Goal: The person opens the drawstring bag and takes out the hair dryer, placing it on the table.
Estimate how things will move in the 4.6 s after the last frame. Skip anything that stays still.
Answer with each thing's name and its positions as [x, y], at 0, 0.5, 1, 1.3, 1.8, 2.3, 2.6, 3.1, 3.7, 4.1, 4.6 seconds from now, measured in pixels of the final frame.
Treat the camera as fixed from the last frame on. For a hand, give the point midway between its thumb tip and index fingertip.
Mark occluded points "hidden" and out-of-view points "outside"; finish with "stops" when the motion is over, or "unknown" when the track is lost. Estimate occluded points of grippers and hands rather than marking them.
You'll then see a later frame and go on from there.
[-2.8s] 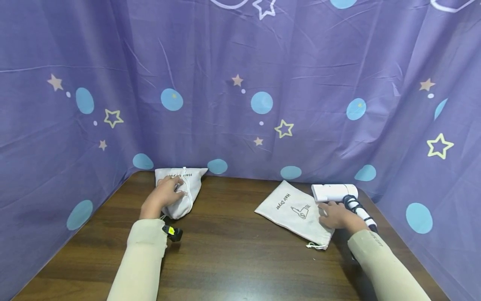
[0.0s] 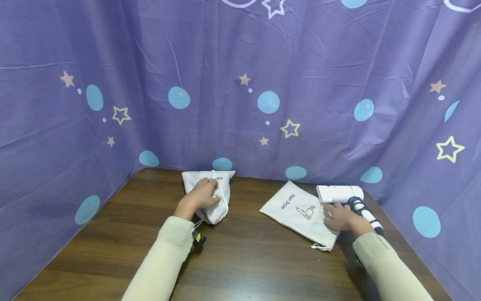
white drawstring hair dryer bag: [210, 195] [218, 197] [226, 200] [231, 203] [237, 207] stops
left hand: [212, 195] [220, 198] [229, 202] [233, 205] [241, 209] [244, 212] [244, 212] [243, 212] [240, 210] stops
right hand: [320, 214] [320, 214] [320, 214] [320, 214] [320, 214] [321, 214] [312, 211] [287, 211] [256, 220] [243, 222] [239, 227]

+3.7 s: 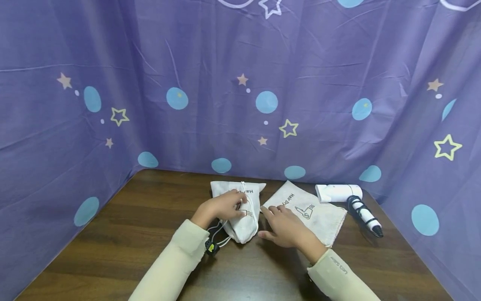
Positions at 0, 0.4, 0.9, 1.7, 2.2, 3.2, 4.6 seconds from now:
white drawstring hair dryer bag: [238, 209] [238, 209] [238, 209] [239, 204] [239, 196] [240, 189] [241, 191]
left hand: [239, 210] [238, 209] [237, 210] [234, 206] [226, 207] [228, 188] [236, 182]
right hand: [255, 220] [242, 223] [238, 227] [240, 221] [239, 205] [239, 187] [242, 181]

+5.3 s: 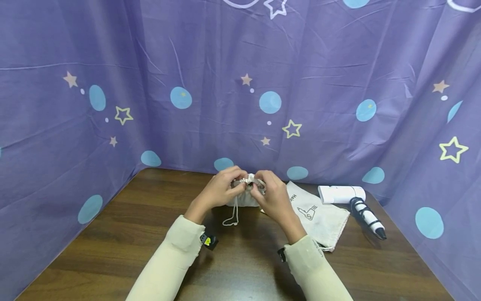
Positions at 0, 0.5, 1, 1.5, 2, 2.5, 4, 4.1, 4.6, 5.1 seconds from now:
left hand: [241, 183] [238, 182] [236, 180] [238, 179] [236, 180] [237, 181] [231, 178] [230, 178] stops

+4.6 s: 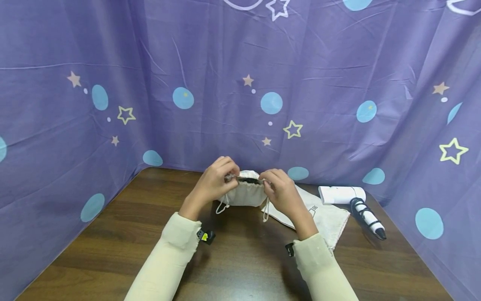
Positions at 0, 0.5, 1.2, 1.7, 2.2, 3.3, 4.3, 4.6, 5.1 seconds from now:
left hand: [229, 177] [227, 178] [225, 175] [223, 175] [221, 176] [218, 172] [214, 171] [212, 174] [210, 177]
right hand: [257, 181] [258, 180] [260, 180] [262, 180] [261, 181] [260, 181] [265, 184] stops

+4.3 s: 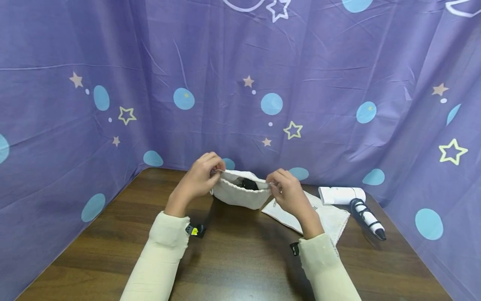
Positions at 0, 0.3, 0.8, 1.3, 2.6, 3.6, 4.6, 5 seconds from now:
white drawstring hair dryer bag: [242, 191] [242, 192] [242, 192] [242, 191] [242, 197] [241, 204] [239, 212] [239, 212]
black hair dryer: [249, 184] [249, 182] [249, 184] [249, 183] [244, 196] hidden hidden hidden
left hand: [215, 171] [212, 174] [211, 177] [209, 179] [215, 191] [224, 213] [226, 212] [220, 191]
right hand: [265, 184] [267, 184] [267, 185] [266, 183] [265, 192] [261, 215] [262, 229] [263, 228]

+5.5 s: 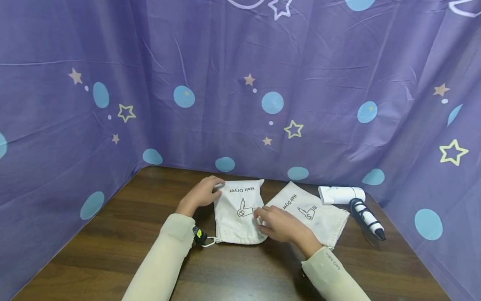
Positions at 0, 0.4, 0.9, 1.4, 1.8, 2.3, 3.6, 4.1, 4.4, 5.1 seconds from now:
black hair dryer: hidden hidden hidden [251, 228] [249, 226] [248, 225] [256, 209] [259, 208] [263, 210] [267, 210]
left hand: [218, 188] [218, 190] [218, 190] [218, 190] [217, 190] [218, 190] [212, 189] [207, 189] [204, 189] [205, 199]
right hand: [251, 224] [245, 237] [246, 231] [250, 219] [241, 220] [239, 222] [253, 208] [256, 209] [262, 213] [266, 212]

